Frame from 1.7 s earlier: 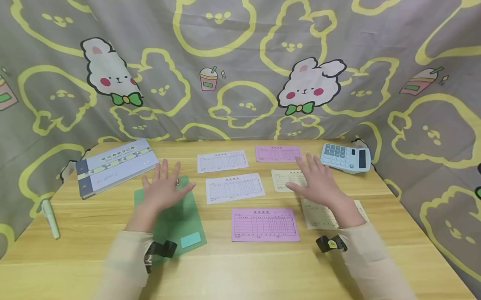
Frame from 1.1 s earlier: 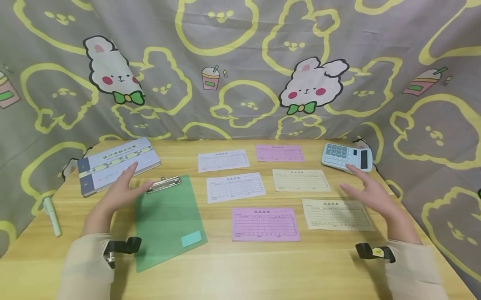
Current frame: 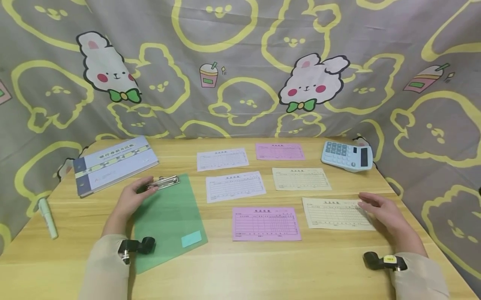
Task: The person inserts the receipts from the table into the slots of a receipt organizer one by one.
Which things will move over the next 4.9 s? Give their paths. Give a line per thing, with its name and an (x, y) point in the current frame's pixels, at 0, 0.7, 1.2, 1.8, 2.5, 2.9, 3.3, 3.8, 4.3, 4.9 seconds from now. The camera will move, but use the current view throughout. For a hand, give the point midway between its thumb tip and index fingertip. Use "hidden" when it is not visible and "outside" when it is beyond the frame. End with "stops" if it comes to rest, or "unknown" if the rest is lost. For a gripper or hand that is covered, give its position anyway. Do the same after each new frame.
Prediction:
yellow receipt: (337, 214) (337, 214) (336, 214) (337, 212) (338, 211) (321, 180) (253, 171) (197, 186) (161, 199) (153, 210)
right hand: (363, 199) (361, 204) (358, 205) (360, 209) (365, 201) (356, 167) (285, 158) (223, 168) (193, 186) (183, 200)

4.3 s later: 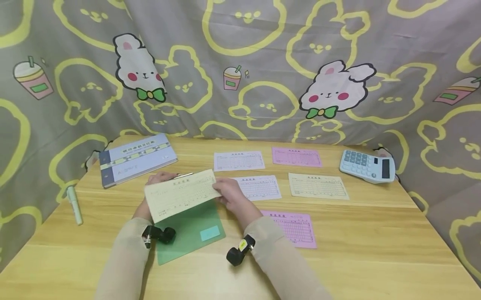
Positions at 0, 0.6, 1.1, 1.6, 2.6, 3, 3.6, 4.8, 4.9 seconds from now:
yellow receipt: (182, 195) (174, 205) (173, 196) (174, 189) (177, 191) (176, 197) (181, 199) (186, 196) (185, 193)
right hand: (211, 185) (200, 198) (203, 191) (202, 183) (205, 185) (206, 186) (213, 187) stops

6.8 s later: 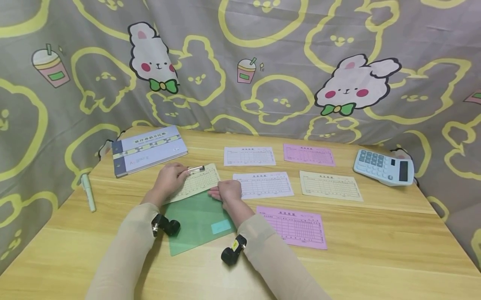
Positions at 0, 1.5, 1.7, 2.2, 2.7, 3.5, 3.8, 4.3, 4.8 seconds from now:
right hand: (218, 185) (248, 163) (268, 165) (307, 186) (324, 204) (315, 222) stops

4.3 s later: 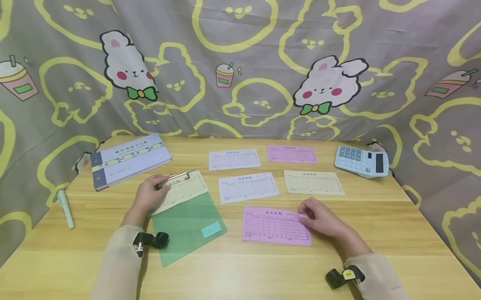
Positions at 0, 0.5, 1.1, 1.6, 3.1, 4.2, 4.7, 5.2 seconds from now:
pink receipt: (277, 226) (277, 225) (279, 227) (277, 223) (280, 210) (282, 201) (286, 201) (258, 178)
right hand: (300, 218) (301, 218) (301, 215) (301, 216) (302, 207) (305, 203) (316, 200) (291, 168)

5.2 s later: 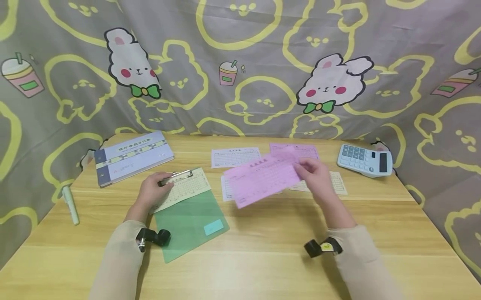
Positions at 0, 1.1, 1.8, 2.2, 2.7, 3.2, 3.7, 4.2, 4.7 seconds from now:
pink receipt: (263, 178) (178, 192) (175, 195) (175, 196) (175, 194) (181, 195) (174, 198) (177, 205) (182, 208)
green clipboard: (190, 212) hidden (190, 214) (190, 214) (189, 213) (188, 214) (188, 215) (190, 220) (193, 223)
right hand: (294, 167) (208, 181) (205, 183) (203, 189) (203, 189) (203, 190) stops

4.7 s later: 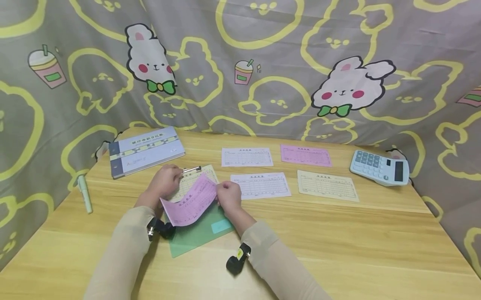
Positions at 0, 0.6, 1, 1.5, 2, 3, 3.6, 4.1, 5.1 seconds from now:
pink receipt: (191, 204) (194, 189) (193, 188) stops
green clipboard: (201, 220) (197, 211) stops
right hand: (216, 189) (219, 186) (216, 187) (215, 187) (216, 186) (217, 186) (239, 171) (280, 167) (362, 178)

